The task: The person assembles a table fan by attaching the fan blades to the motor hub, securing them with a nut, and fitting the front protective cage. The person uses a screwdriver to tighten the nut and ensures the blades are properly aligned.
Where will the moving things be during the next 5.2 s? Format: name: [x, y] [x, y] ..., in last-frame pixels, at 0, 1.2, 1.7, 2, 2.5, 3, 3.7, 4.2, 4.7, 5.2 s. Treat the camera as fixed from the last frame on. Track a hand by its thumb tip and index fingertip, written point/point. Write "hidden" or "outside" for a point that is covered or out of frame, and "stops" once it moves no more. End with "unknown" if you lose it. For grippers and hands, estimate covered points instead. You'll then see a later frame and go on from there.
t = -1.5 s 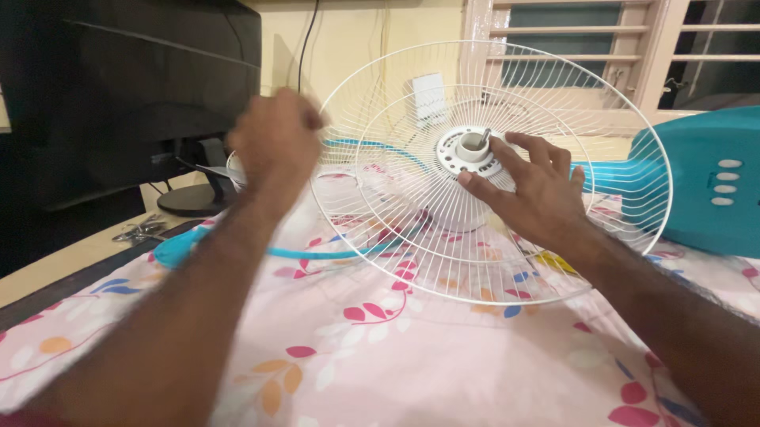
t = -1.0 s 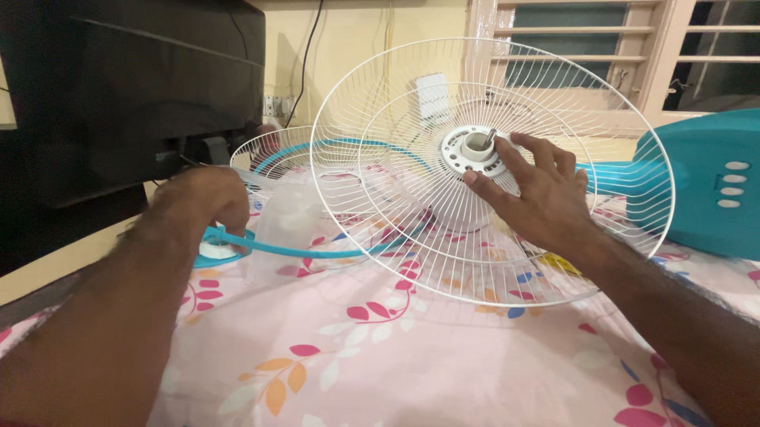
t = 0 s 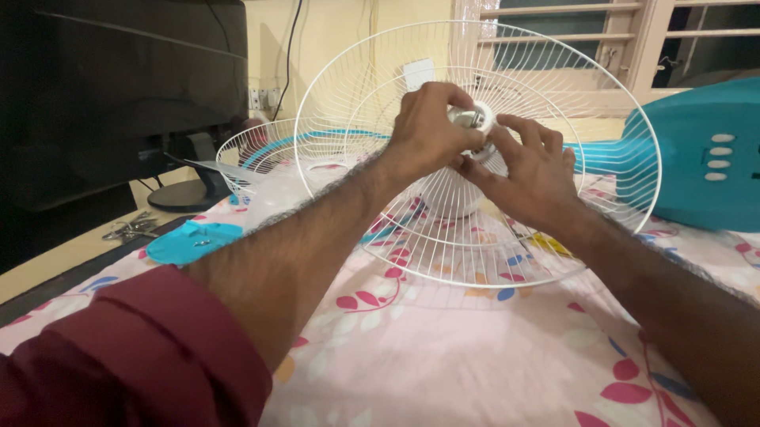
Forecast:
left hand: [474, 141]/[462, 95] [486, 144]/[475, 88] [488, 144]/[480, 92] [487, 141]/[483, 82] [483, 157]/[464, 103] [486, 152]/[461, 119] [480, 150]/[461, 110] [476, 146]/[453, 92] [456, 136]/[459, 102] [462, 151]/[460, 92]
right hand: [457, 175]/[480, 134] [490, 132]/[483, 104] [497, 128]/[488, 107] [497, 131]/[494, 112] [492, 131]/[486, 113] [490, 129]/[484, 112] [487, 139]/[480, 108] [485, 143]/[483, 111] [479, 141]/[479, 109] [467, 140]/[499, 122]

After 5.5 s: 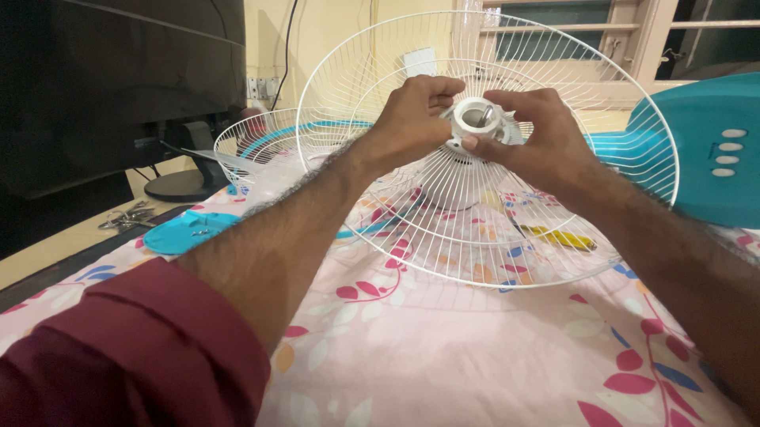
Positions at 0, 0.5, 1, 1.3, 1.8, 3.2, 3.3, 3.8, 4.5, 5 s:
left hand: [457, 121]/[456, 85] [454, 120]/[458, 94] [466, 131]/[465, 95] [461, 140]/[463, 112] [461, 138]/[462, 104] [456, 127]/[459, 89] [452, 124]/[460, 96] [460, 140]/[452, 87] [441, 115]/[451, 80] [444, 114]/[452, 78]
right hand: [468, 151]/[488, 103] [475, 149]/[486, 99] [472, 148]/[483, 107] [472, 145]/[498, 107] [469, 141]/[484, 103] [466, 147]/[486, 92] [466, 149]/[483, 102] [463, 167]/[485, 109] [466, 161]/[511, 120] [468, 161]/[508, 107]

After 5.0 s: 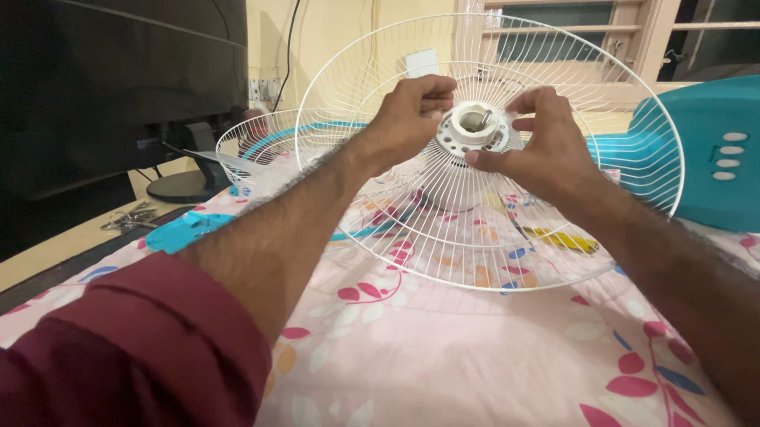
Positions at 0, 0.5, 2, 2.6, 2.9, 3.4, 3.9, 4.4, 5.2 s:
left hand: [447, 116]/[455, 80] [454, 109]/[454, 83] [477, 142]/[464, 104] [467, 139]/[457, 106] [474, 136]/[456, 104] [472, 137]/[457, 112] [451, 131]/[453, 112] [456, 134]/[451, 110] [461, 135]/[455, 109]
right hand: [471, 162]/[511, 109] [472, 165]/[511, 90] [471, 166]/[486, 106] [473, 166]/[493, 99] [472, 165]/[489, 106] [472, 167]/[484, 100] [474, 167]/[494, 98] [472, 170]/[502, 118] [471, 169]/[498, 114]

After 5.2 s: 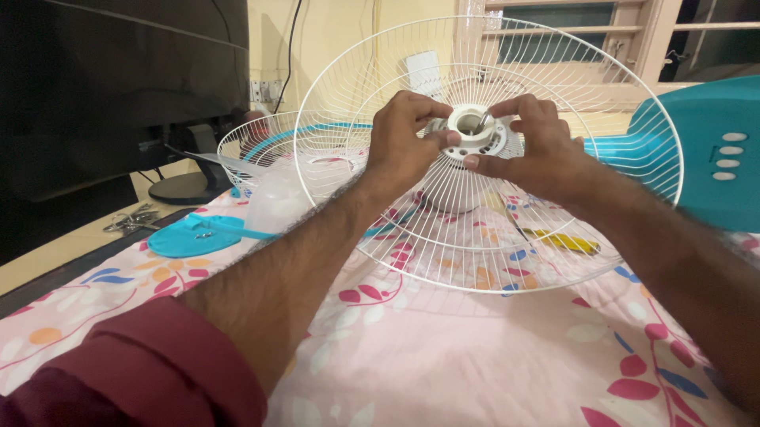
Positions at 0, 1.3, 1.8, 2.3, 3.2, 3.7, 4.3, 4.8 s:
left hand: [456, 139]/[451, 113] [468, 145]/[458, 107] [464, 147]/[457, 109] [457, 143]/[451, 109] [435, 137]/[445, 107] [442, 141]/[447, 106] [458, 148]/[448, 109] [452, 143]/[451, 107]
right hand: [467, 172]/[494, 117] [466, 170]/[495, 123] [484, 140]/[471, 105] [475, 143]/[469, 66] [460, 151]/[479, 67] [449, 149]/[478, 90] [457, 153]/[502, 73] [471, 140]/[480, 69]

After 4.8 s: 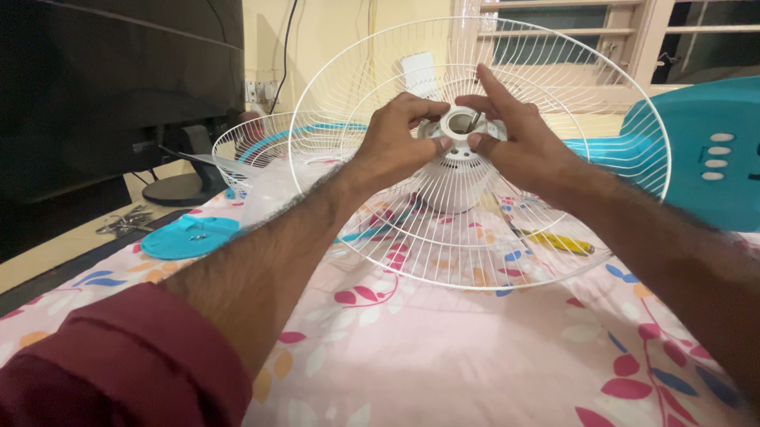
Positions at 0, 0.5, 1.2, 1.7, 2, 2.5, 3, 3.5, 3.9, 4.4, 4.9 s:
white plastic lock nut: [462, 123] [464, 121] [460, 122] [462, 123] [463, 125] [486, 120] [482, 122] [474, 122] stops
left hand: [449, 143]/[448, 107] [455, 143]/[445, 99] [431, 123]/[436, 105] [461, 146]/[438, 116] [438, 126]/[435, 106] [468, 156]/[457, 113] [467, 142]/[454, 117] [458, 130]/[440, 124] [462, 127]/[442, 123] [462, 144]/[442, 123] [475, 143]/[443, 125]
right hand: [468, 140]/[477, 69] [455, 146]/[477, 97] [459, 147]/[468, 100] [465, 146]/[466, 74] [443, 149]/[482, 76] [459, 139]/[490, 106] [467, 147]/[485, 107] [483, 145]/[490, 93] [483, 162]/[493, 95] [481, 159]/[485, 115] [472, 158]/[475, 105]

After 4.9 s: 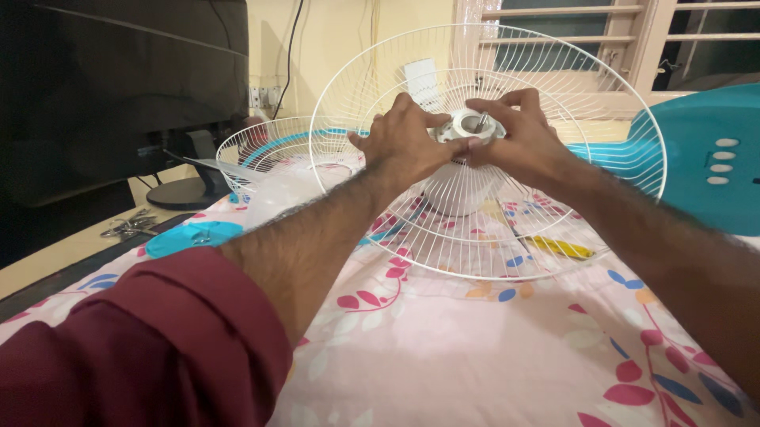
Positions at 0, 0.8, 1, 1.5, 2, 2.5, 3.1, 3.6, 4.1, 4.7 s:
left hand: [475, 147]/[443, 129] [479, 150]/[441, 128] [472, 150]/[442, 127] [449, 127]/[445, 125] [462, 145]/[442, 123] [469, 140]/[443, 130] [442, 132]/[440, 129] [471, 152]/[439, 128] [458, 134]/[437, 110] [452, 140]/[434, 123]
right hand: [472, 162]/[475, 109] [472, 164]/[471, 108] [472, 165]/[475, 114] [474, 165]/[504, 130] [473, 164]/[487, 118] [471, 167]/[485, 97] [469, 166]/[498, 127] [466, 165]/[474, 113] [473, 167]/[498, 113] [470, 167]/[483, 102]

